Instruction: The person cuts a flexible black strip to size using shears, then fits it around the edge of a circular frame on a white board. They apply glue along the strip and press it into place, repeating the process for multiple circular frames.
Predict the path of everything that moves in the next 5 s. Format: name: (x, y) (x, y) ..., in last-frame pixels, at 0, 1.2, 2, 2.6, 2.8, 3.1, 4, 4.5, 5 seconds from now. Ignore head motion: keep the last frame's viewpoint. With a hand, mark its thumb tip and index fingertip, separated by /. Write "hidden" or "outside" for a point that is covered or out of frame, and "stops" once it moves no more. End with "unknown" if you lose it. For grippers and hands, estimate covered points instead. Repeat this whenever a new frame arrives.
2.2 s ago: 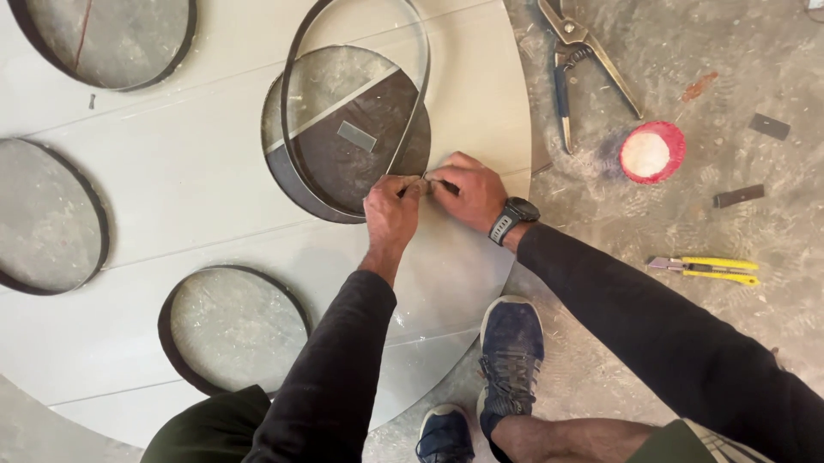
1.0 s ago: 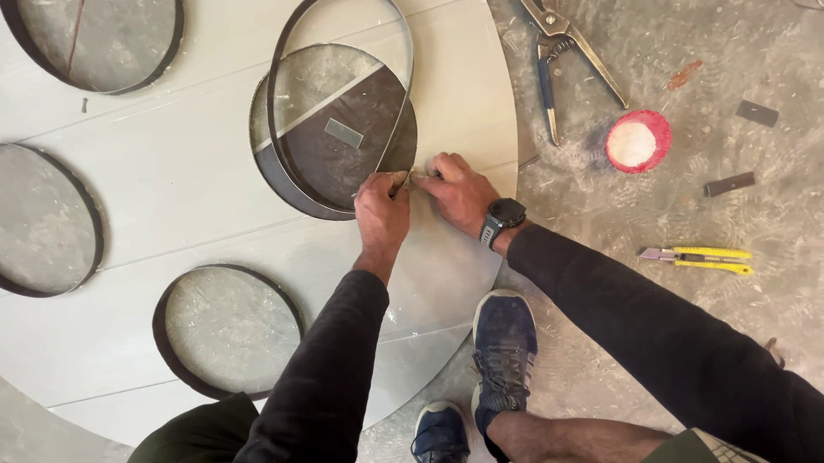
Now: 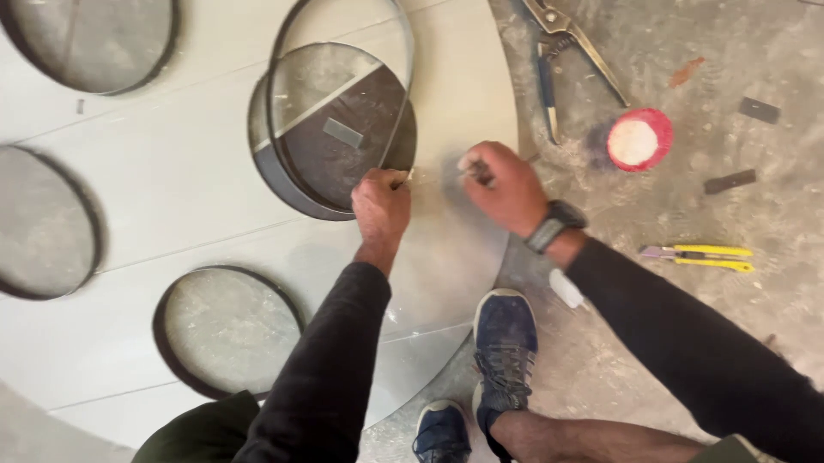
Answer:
small white glue bottle: (565, 288) (460, 191) (452, 183) (453, 182) (451, 185) (450, 185) (540, 191) (579, 195) (579, 195)
flexible black strip loop: (340, 96) (341, 115) (344, 118) (344, 118) (343, 118) (345, 119) (346, 117) (348, 114) (348, 99)
right hand: (468, 180)/(467, 167) (461, 203)/(468, 183) (457, 194)/(464, 175) (457, 191)/(465, 174) (459, 195)/(466, 177) (458, 196)/(463, 177) (528, 204)/(552, 189) (585, 221)/(603, 205) (519, 229)/(520, 228)

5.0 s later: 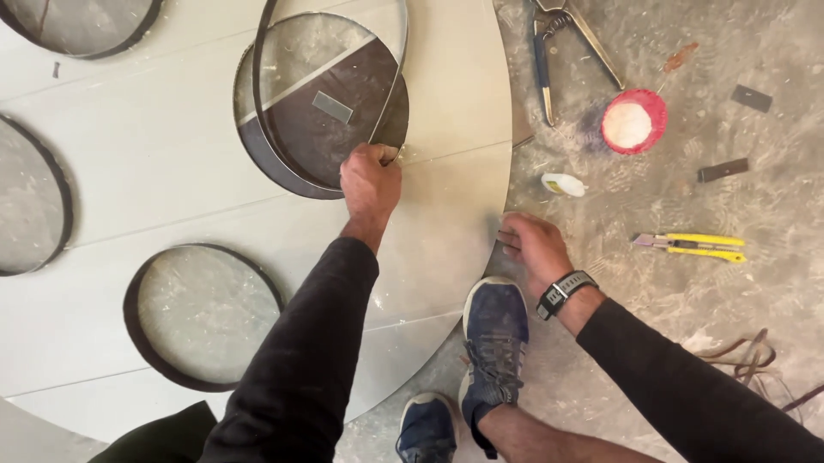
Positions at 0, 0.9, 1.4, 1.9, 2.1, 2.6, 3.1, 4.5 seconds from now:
flexible black strip loop: (330, 80) (328, 77) (326, 77) (325, 77) (324, 78) (325, 76) (324, 74) (323, 62)
large round white board with circular cutouts: (174, 156) (174, 156) (174, 156) (174, 156) (174, 156) (172, 158) (174, 154) (184, 138)
left hand: (390, 168)/(399, 154) (387, 132)/(397, 135) (385, 117)/(397, 133) (389, 117)/(399, 128) (385, 129)/(391, 129) (360, 192)/(355, 182) (357, 178)/(359, 178) (377, 170)/(374, 159)
right hand: (504, 217)/(505, 217) (520, 212)/(504, 218) (525, 213)/(505, 218) (524, 214)/(506, 219) (518, 219)/(506, 220) (506, 210)/(509, 205) (493, 248)/(504, 245) (420, 242)/(387, 196)

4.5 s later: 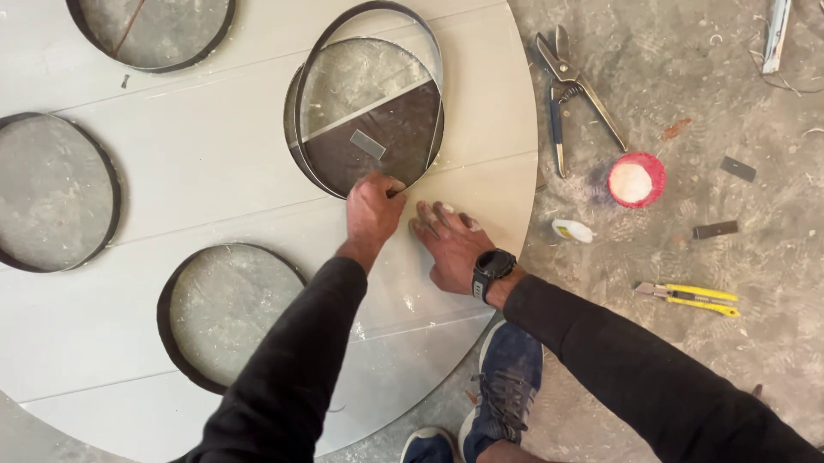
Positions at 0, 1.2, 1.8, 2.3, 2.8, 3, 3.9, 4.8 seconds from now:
right hand: (441, 266)/(413, 222) (636, 191)/(640, 188) (590, 147)/(587, 146) (417, 188)/(423, 187) (436, 204)/(420, 195) (437, 199)/(422, 194) (442, 197)/(415, 195) (564, 240)/(597, 235)

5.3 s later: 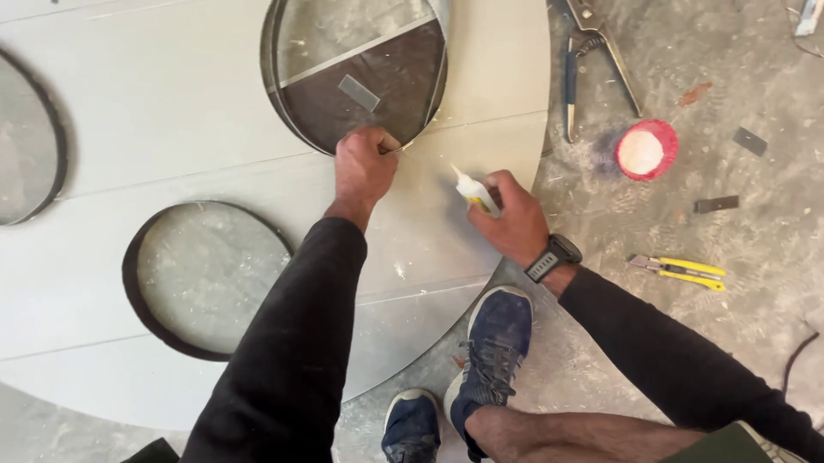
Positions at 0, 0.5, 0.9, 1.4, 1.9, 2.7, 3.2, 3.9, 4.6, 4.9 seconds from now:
small white glue bottle: (475, 193) (443, 172) (446, 171) (445, 174) (444, 171) (445, 170) (457, 174) (616, 205) (621, 219) (621, 219)
flexible black strip loop: (360, 59) (357, 60) (359, 60) (359, 61) (359, 61) (359, 63) (358, 61) (355, 53) (361, 42) (362, 35)
left hand: (389, 157)/(398, 150) (387, 156)/(395, 150) (386, 156)/(396, 150) (385, 155)/(394, 151) (387, 156)/(394, 151) (386, 156)/(394, 150) (384, 156)/(393, 150) (374, 159)/(390, 153) (388, 153)/(393, 146) (349, 159)/(351, 151)
right hand: (473, 207)/(488, 184) (438, 182)/(453, 163) (442, 183)/(457, 163) (441, 184)/(455, 164) (440, 181)/(454, 162) (440, 180)/(454, 160) (452, 184)/(467, 168) (606, 210)/(630, 210) (516, 267)/(518, 258) (501, 257)/(505, 256)

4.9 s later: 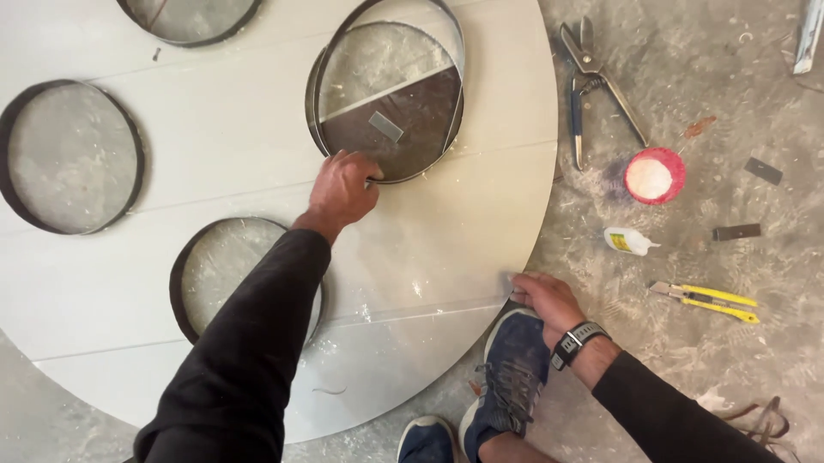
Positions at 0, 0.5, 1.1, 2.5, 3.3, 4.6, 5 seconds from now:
flexible black strip loop: (390, 85) (404, 58) (405, 55) (407, 63) stops
large round white board with circular cutouts: (239, 131) (258, 123) stops
left hand: (375, 186)/(377, 179) (394, 158)/(397, 161) (397, 158)/(400, 158) (403, 163)/(406, 156) (403, 159)/(401, 165) (396, 162)/(419, 164) (400, 157)/(415, 160)
right hand: (511, 276)/(516, 277) (546, 234)/(547, 239) (549, 233)/(558, 236) (453, 210)/(431, 176) (454, 210)/(434, 176) (644, 187)/(646, 186) (514, 162)/(521, 157)

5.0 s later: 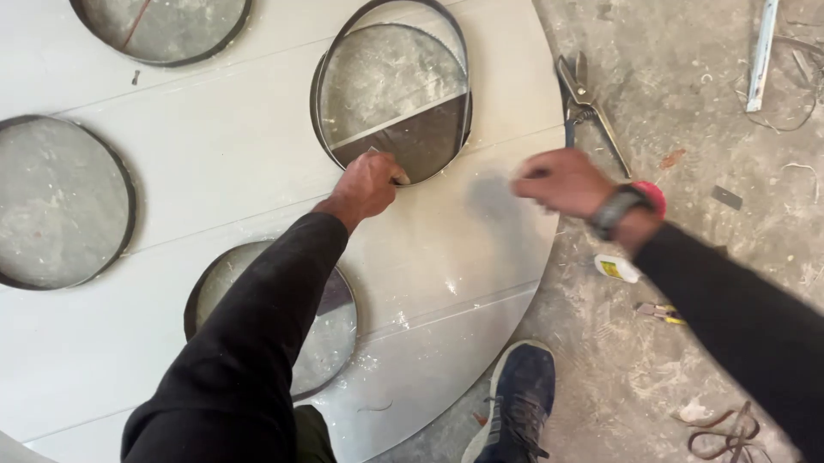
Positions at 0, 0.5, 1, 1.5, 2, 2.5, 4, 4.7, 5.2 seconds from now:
small white glue bottle: (617, 268) (617, 268) (617, 268) (617, 268) (617, 268) (617, 268) (438, 206) stops
right hand: (509, 190)/(513, 185) (409, 189)/(420, 190) (424, 206)/(410, 191) (425, 207)/(407, 192) (422, 205)/(405, 192) (557, 281)/(561, 288) (425, 216)/(441, 208) (425, 214)/(441, 205) (431, 212)/(446, 203)

